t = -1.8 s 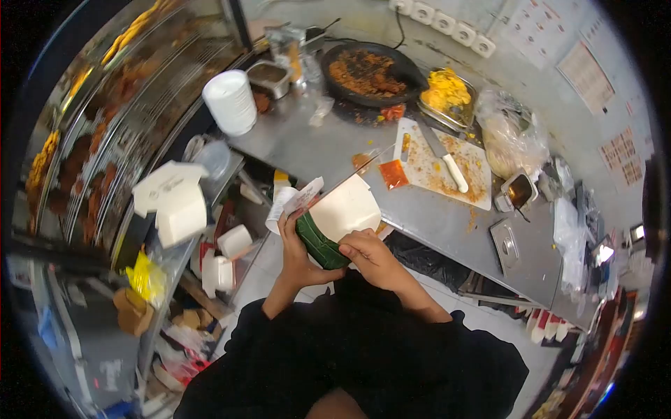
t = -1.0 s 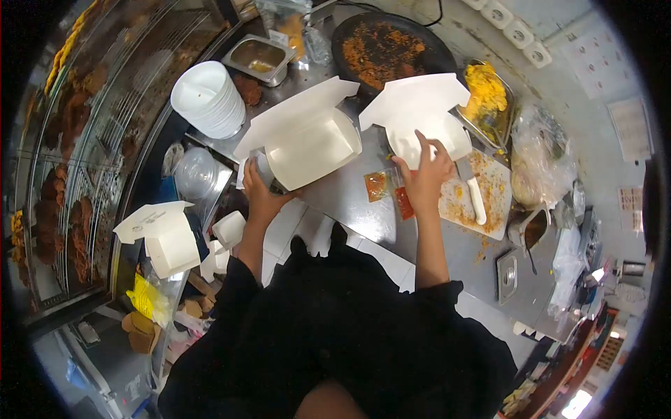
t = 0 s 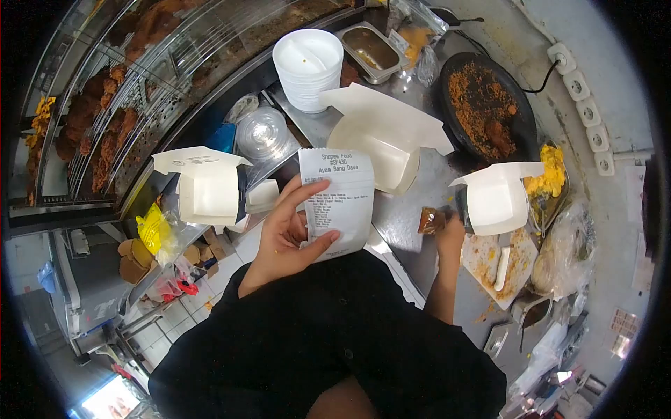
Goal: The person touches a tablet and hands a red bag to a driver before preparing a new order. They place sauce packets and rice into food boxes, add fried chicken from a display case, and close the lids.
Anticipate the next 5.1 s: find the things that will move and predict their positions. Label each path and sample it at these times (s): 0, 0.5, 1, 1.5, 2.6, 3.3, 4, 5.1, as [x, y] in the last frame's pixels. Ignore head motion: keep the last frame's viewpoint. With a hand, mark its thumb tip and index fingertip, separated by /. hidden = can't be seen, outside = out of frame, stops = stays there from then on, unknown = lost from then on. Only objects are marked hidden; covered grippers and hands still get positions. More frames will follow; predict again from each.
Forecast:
order receipt: [339, 201] [319, 206] [347, 206] [369, 232] [278, 295] [120, 346] [106, 373] hidden
small orange-brown sauce packet: [429, 220] [377, 158] [435, 266] [436, 264] [498, 200] hidden hidden hidden
red sauce packet: hidden hidden [450, 245] [440, 247] [296, 224] hidden hidden hidden
blue cooler lid: hidden hidden hidden hidden hidden [74, 335] [74, 335] [57, 320]
left hand: [336, 235]/[329, 180] [319, 242]/[304, 184] [289, 212]/[337, 180] [261, 257]/[374, 199] [195, 325]/[302, 249] [121, 354]/[118, 345] [111, 380]/[109, 376] [64, 345]/[58, 349]
right hand: [442, 225]/[450, 211] [393, 156]/[391, 138] [444, 262]/[445, 256] [449, 259]/[450, 256] [514, 203]/[514, 191] [143, 342]/[140, 326] [111, 359]/[99, 348] [70, 321]/[67, 313]

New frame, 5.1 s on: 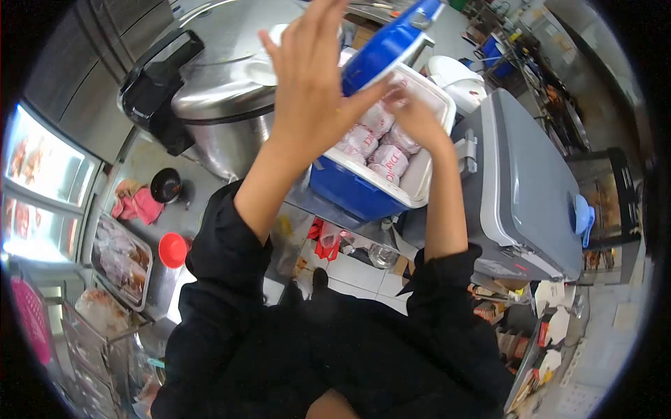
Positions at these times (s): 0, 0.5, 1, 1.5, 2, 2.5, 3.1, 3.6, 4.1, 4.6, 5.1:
order receipt: hidden outside [483, 128] [552, 268] [556, 278] [442, 317] [494, 305] [525, 290] [507, 239] [518, 258] [582, 241]
blue cooler lid: [388, 47] [396, 62] [384, 117] stops
rice in red-printed wrapper: hidden [410, 121] [472, 310] [595, 239] [583, 202] [419, 127] [558, 234] [551, 225] [555, 226] [553, 228] [597, 245]
light blue rice scoop: [583, 217] [583, 217] [583, 217] [579, 214] [563, 152] [387, 74] [406, 90] stops
gray cooler lid: [537, 183] [537, 183] [537, 183] [537, 183] [537, 183] [537, 183] [537, 183] [537, 183] [531, 183] [530, 181] [554, 173]
left hand: [384, 82]/outside [397, 113]/[365, 12] [470, 268]/[465, 128] [537, 293]/[540, 249] [538, 320]/[541, 257] [370, 370]/[426, 279] [459, 362]/[483, 254] [496, 334]/[511, 250] [508, 245]/[505, 207] [509, 262]/[512, 225] [588, 257]/[581, 202]
right hand: [386, 114]/[386, 91] [396, 139]/[408, 113] [458, 342]/[480, 266] [597, 237]/[598, 220] [580, 204]/[579, 185] [401, 133]/[411, 122] [544, 235]/[555, 228] [527, 247]/[540, 239] [531, 249]/[546, 238] [530, 252]/[542, 247] [571, 237]/[590, 259]

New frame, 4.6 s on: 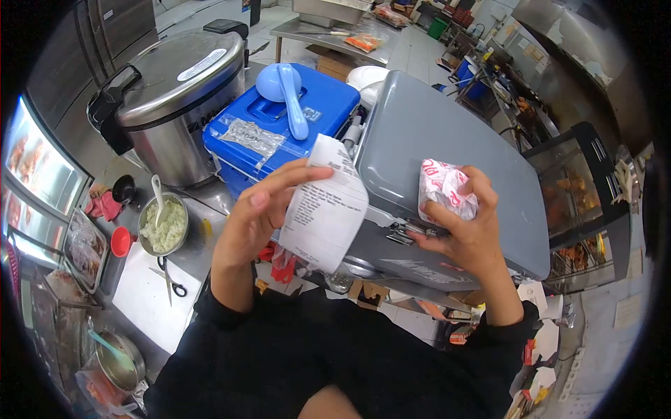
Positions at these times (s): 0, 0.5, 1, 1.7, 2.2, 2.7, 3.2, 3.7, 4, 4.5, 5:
order receipt: [325, 207] [406, 148] [471, 62] [521, 95] [521, 104] [522, 120] [524, 168] [540, 291] [492, 418] [517, 383] [530, 346]
rice in red-printed wrapper: [447, 191] [519, 191] [475, 184] hidden hidden [459, 229] [470, 215] [516, 365] [442, 405] [497, 416] [545, 346]
gray cooler lid: [456, 168] [483, 149] [533, 124] [530, 152] [532, 153] [532, 158] [521, 165] [487, 194] [487, 194] [487, 194] hidden
rice in plain white wrapper: hidden hidden hidden hidden hidden hidden hidden [477, 352] [427, 394] [493, 404] [515, 395]
left hand: [257, 189]/[326, 174] [366, 142]/[414, 109] outside [504, 148]/[497, 72] [503, 155]/[506, 78] [507, 175]/[503, 86] [506, 212]/[509, 113] [496, 386]/[531, 279] outside/[502, 395] [526, 375]/[523, 375] [536, 340]/[533, 344]
right hand: [423, 230]/[424, 214] [472, 193]/[499, 207] [464, 202]/[474, 168] [466, 242]/[453, 225] [463, 244]/[450, 230] [463, 242]/[451, 228] [466, 222]/[458, 204] [521, 374]/[510, 354] [450, 405]/[448, 393] [502, 416]/[500, 410] [550, 342]/[544, 341]

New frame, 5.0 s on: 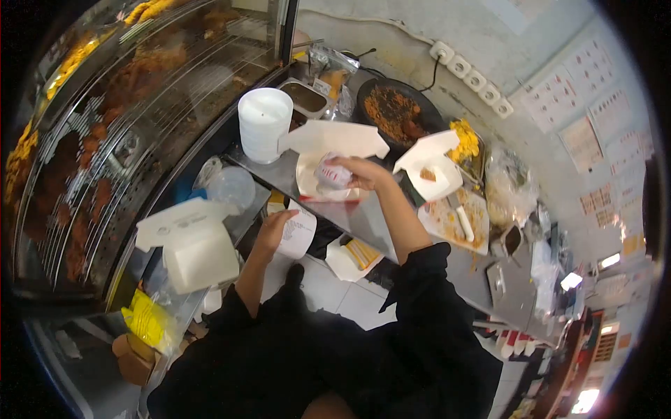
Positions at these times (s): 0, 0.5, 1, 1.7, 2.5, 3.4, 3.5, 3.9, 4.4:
red paper food box: [330, 166] [330, 166] [330, 166] [330, 166] [333, 168] [347, 169] [347, 168] [345, 174] [341, 171]
green paper food box: [431, 170] [431, 170] [431, 170] [429, 172] [413, 176] stops
order receipt: [297, 230] [304, 219] [307, 217] [383, 215] [349, 222] [345, 217] [343, 217] [342, 216] [341, 211]
red sauce packet: [331, 169] [331, 169] [331, 169] [331, 169] [331, 169] [331, 169] [331, 169] [338, 170] [347, 172]
rice in red-printed wrapper: [334, 173] [335, 190] [324, 186] [324, 186] [324, 186] [324, 186] [324, 186] [336, 166] [329, 177]
rice in plain white wrapper: [385, 299] [411, 238] [431, 180] [423, 177] [404, 179] stops
left hand: [290, 212]/[300, 215] [308, 194]/[305, 213] [315, 202]/[312, 213] [380, 221]/[379, 202] [353, 224]/[342, 215] [348, 217]/[338, 203] [347, 216]/[337, 203] [349, 213]/[337, 203] [345, 208]/[318, 196]
right hand: [329, 163]/[327, 166] [337, 196]/[326, 179] [434, 175]/[427, 160] [428, 203]/[427, 194] [353, 196]/[347, 185] [360, 193]/[361, 190] [360, 194]/[361, 189] [333, 173]/[336, 156] [353, 168]/[357, 162]

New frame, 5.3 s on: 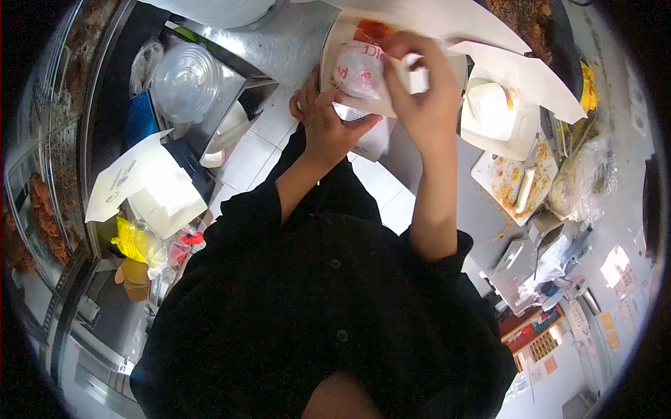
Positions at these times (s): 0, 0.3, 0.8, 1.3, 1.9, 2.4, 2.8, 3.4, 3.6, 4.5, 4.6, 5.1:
red paper food box: [393, 58] [398, 67] [399, 70] [409, 53] [409, 58] [415, 52] [426, 51] stops
red sauce packet: [373, 30] [386, 38] [386, 38] [401, 37] [393, 30] [388, 26] [414, 28] stops
rice in red-printed wrapper: [361, 69] [364, 77] [376, 85] [386, 74] [382, 72] [385, 75] [408, 61] stops
metal tongs: [567, 138] [567, 138] [567, 138] [567, 138] [567, 138] [567, 138] [567, 138] [574, 131] [575, 127] [584, 108] [581, 108] [573, 115]
left hand: [377, 119]/[340, 91] [376, 119]/[345, 95] [380, 121]/[348, 95] [380, 110]/[352, 87] [381, 112]/[352, 85] [386, 112]/[359, 82] [391, 103]/[368, 71] [275, 97]/[260, 96] [277, 95]/[264, 98] [286, 68]/[303, 73] [287, 66]/[302, 70] [297, 68]/[307, 61]
right hand: [383, 69]/[389, 40] [358, 82]/[350, 55] [391, 95]/[364, 82] [376, 73]/[407, 44] [383, 84]/[366, 56] [373, 69]/[375, 41] [521, 220]/[521, 193] [570, 138]/[574, 141] [570, 137]/[570, 136] [582, 134]/[588, 119] [577, 136]/[583, 119] [570, 140]/[572, 115]

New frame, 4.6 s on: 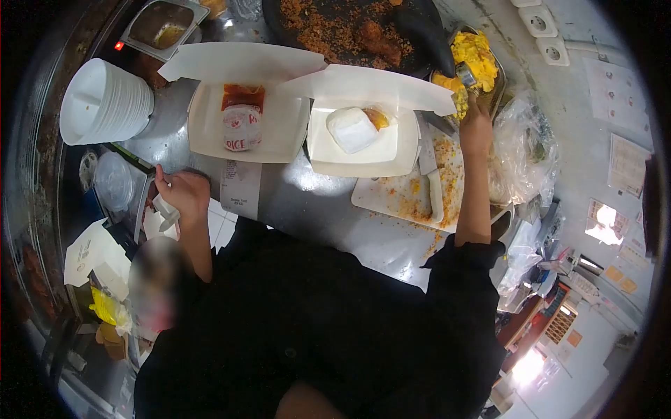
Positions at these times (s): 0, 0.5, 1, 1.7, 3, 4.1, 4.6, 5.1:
metal tongs: [467, 81] [468, 94] [479, 103] [490, 143] [452, 87] [455, 111] [495, 130] [222, 117]
scrambled egg portion: hidden hidden hidden [488, 124] [323, 146] stops
scrambled egg portion: hidden hidden hidden hidden hidden [451, 109] [502, 124] [203, 124]
left hand: [158, 163]/[175, 161] [160, 165]/[174, 154] [163, 167]/[175, 152] [169, 171]/[160, 163] [272, 175]/[264, 154] [480, 137]/[476, 131] [449, 299]/[465, 291] [170, 130]/[173, 119]
right hand: [470, 113]/[471, 91] [473, 122]/[464, 95] [470, 126]/[462, 113] [500, 168]/[496, 162] [461, 128]/[462, 102] [475, 136]/[464, 122] [523, 157]/[514, 139] [245, 162]/[230, 127]

